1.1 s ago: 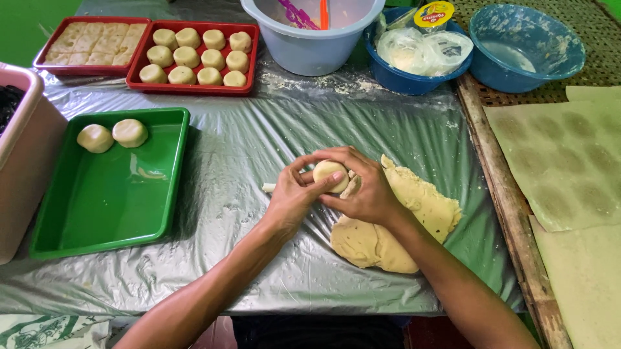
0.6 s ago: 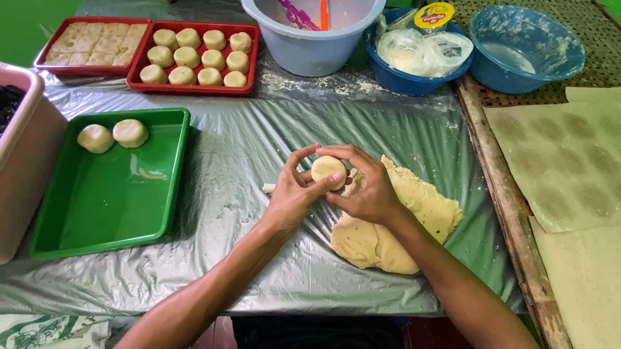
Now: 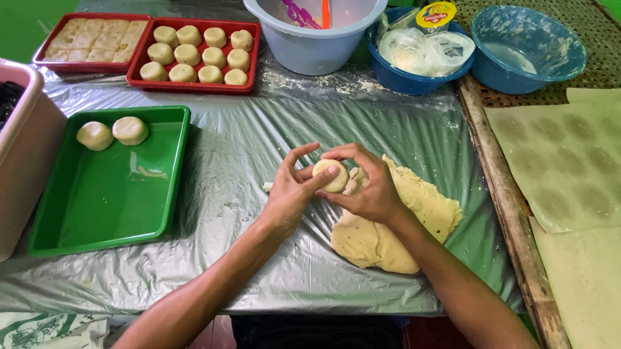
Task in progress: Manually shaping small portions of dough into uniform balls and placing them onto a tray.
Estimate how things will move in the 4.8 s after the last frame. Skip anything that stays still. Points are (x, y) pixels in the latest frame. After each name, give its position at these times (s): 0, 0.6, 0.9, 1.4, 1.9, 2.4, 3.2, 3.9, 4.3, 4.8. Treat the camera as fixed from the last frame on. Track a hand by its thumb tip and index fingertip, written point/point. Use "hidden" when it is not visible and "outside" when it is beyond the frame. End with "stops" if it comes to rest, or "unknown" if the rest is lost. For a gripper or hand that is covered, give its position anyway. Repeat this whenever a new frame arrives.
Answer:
left hand: (333, 170)/(315, 146) (336, 172)/(321, 149) (333, 172)/(320, 150) (336, 173)/(319, 148) (337, 174)/(316, 143) (344, 185)/(323, 148) (330, 168)/(315, 141) (334, 172)/(314, 140) stops
right hand: (318, 194)/(323, 157) (313, 206)/(318, 165) (316, 196)/(315, 168) (315, 204)/(310, 166) (319, 196)/(313, 159) (321, 194)/(313, 155) (330, 188)/(317, 155) (318, 194)/(315, 152) (320, 187)/(327, 154) (318, 192)/(317, 167)

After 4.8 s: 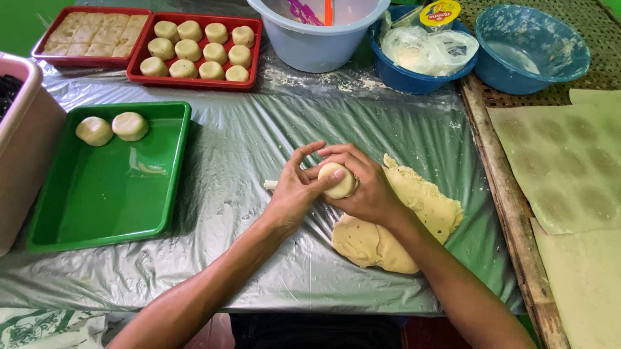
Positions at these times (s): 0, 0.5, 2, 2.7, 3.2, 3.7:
small round dough piece: (336, 180) (337, 164) (326, 173) (331, 176) (324, 169) (330, 174)
left hand: (340, 173)/(322, 145) (346, 177)/(330, 153) (344, 175)/(339, 173) (348, 181)/(339, 166) (326, 161)/(320, 146) (343, 181)/(319, 142)
right hand: (319, 190)/(319, 165) (327, 178)/(331, 146) (321, 191)/(318, 153) (326, 182)/(320, 157) (317, 188)/(322, 148) (323, 189)/(318, 152)

